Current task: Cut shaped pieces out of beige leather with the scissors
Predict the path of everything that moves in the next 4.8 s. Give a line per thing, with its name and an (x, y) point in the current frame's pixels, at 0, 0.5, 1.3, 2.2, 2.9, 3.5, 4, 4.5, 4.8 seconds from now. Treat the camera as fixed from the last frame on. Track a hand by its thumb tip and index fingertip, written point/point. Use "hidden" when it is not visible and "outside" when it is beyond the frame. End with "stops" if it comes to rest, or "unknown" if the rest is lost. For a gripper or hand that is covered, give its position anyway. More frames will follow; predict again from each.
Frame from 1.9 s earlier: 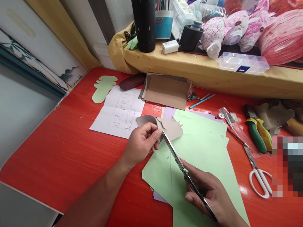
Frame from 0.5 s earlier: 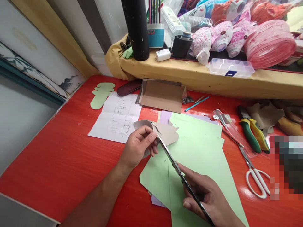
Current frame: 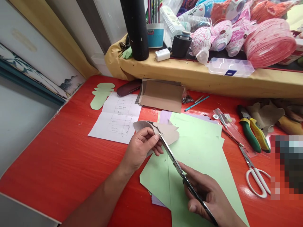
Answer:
left hand: (162, 133)/(157, 141) (163, 136)/(158, 141) (162, 135)/(157, 143) (162, 136)/(158, 143) (162, 136)/(159, 142) (162, 136)/(160, 142) (162, 138)/(160, 143) (154, 130)/(155, 141) (151, 130)/(153, 130)
right hand: (189, 204)/(171, 161) (195, 207)/(172, 162) (194, 209)/(171, 163) (189, 199)/(171, 163) (188, 194)/(172, 163) (191, 204)/(173, 162) (186, 195)/(172, 161) (190, 200)/(170, 165) (191, 201)/(170, 166)

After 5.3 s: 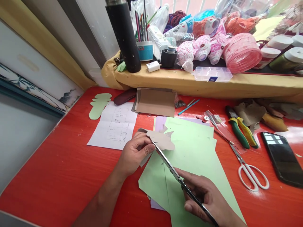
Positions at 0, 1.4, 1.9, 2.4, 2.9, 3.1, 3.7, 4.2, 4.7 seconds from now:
left hand: (157, 143)/(152, 151) (158, 141)/(157, 141) (159, 145)/(157, 145) (160, 147)/(157, 148) (159, 146)/(157, 146) (158, 146)/(157, 146) (159, 145)/(158, 145) (160, 145)/(158, 144) (159, 145)/(158, 141)
right hand: (186, 203)/(168, 171) (187, 203)/(169, 167) (191, 208)/(169, 168) (188, 209)/(169, 168) (181, 198)/(167, 168) (180, 196)/(167, 168) (181, 195)/(167, 166) (183, 199)/(168, 166) (179, 192)/(167, 167)

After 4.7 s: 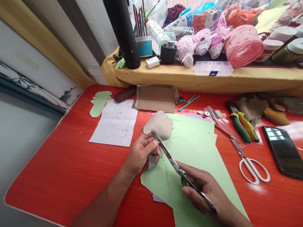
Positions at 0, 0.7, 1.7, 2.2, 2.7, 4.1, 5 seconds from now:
beige leather piece: (158, 129) (157, 130) (158, 131) (157, 132) (158, 130) (156, 132) (156, 139)
left hand: (159, 139)/(159, 136) (161, 140)/(159, 140) (162, 141)/(160, 141) (159, 140)/(154, 145) (163, 140)/(160, 140) (163, 140)/(160, 147) (153, 133)/(156, 133)
right hand: (180, 184)/(168, 162) (188, 191)/(170, 160) (181, 188)/(167, 160) (177, 185)/(166, 162) (183, 186)/(168, 159) (186, 187)/(170, 157) (189, 199)/(169, 164)

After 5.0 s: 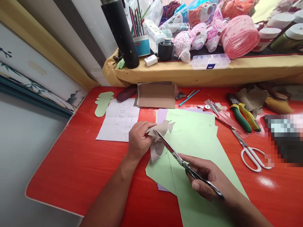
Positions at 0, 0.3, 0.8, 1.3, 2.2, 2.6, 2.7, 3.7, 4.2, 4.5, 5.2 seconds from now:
large metal scissors with dark handles: (184, 164) (185, 163) (184, 163) (183, 163) (183, 165) (184, 165) (184, 165) (185, 158) (187, 155) (189, 154) (187, 155)
beige leather piece: (158, 132) (158, 132) (158, 132) (158, 131) (157, 131) (157, 131) (157, 131) (152, 123) (156, 124) (159, 127) (153, 127)
left hand: (155, 128)/(158, 127) (150, 128)/(158, 121) (148, 129)/(158, 124) (149, 129)/(157, 124) (150, 129)/(156, 126) (151, 130)/(152, 129) (151, 130)/(151, 130) (153, 129)/(154, 129) (152, 114)/(150, 114) (154, 121)/(153, 123) (156, 132)/(156, 135)
right hand: (190, 183)/(171, 155) (190, 180)/(171, 154) (192, 183)/(172, 155) (194, 183)/(171, 154) (197, 184)/(172, 155) (200, 183)/(171, 156) (201, 182)/(171, 157) (195, 173)/(175, 150) (195, 167)/(177, 147) (196, 164)/(178, 145) (192, 166)/(178, 146)

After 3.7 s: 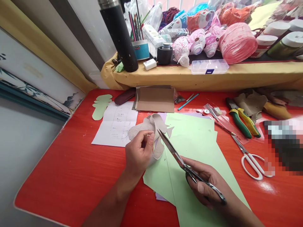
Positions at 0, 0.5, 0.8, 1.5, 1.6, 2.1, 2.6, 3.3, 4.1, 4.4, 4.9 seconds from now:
large metal scissors with dark handles: (184, 166) (186, 163) (189, 162) (186, 163) (186, 162) (188, 160) (192, 159) (185, 164) (185, 162) (188, 162) (185, 163)
beige leather piece: (151, 128) (154, 129) (158, 132) (151, 132) (154, 132) (158, 129) (160, 124) (158, 126) (156, 129) (158, 126) (159, 122)
left hand: (151, 135)/(153, 135) (151, 118)/(148, 118) (152, 126)/(151, 129) (154, 138)/(154, 140) (151, 132)/(150, 133) (155, 120)/(151, 124) (165, 130)/(161, 132) (165, 138)/(162, 134) (156, 141)/(155, 144) (163, 131)/(160, 133) (167, 123)/(163, 124)
right hand: (195, 183)/(174, 157) (194, 177)/(176, 153) (196, 174)/(177, 151) (191, 176)/(177, 152) (191, 175)/(178, 152) (191, 171)/(179, 149) (195, 168)/(182, 147) (189, 172)/(177, 154) (186, 166)/(176, 155) (192, 171)/(178, 151) (190, 178)/(176, 151)

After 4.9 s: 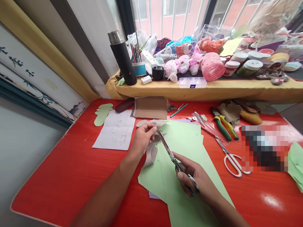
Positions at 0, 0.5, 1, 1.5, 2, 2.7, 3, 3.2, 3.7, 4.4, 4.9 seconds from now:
left hand: (159, 127)/(156, 128) (161, 129)/(158, 132) (162, 132)/(160, 135) (162, 133)/(162, 135) (162, 133)/(159, 136) (162, 133)/(159, 136) (162, 134)/(159, 137) (162, 134)/(159, 137) (162, 135)/(159, 138) (162, 136)/(159, 138) (164, 134)/(161, 138)
right hand: (175, 169)/(168, 151) (173, 169)/(169, 150) (173, 169)/(170, 150) (174, 169)/(169, 150) (170, 174)/(168, 151) (175, 170)/(168, 151) (172, 173)/(169, 151) (170, 174)/(168, 151) (172, 171)/(169, 152) (172, 172)/(169, 152) (173, 168)/(170, 153)

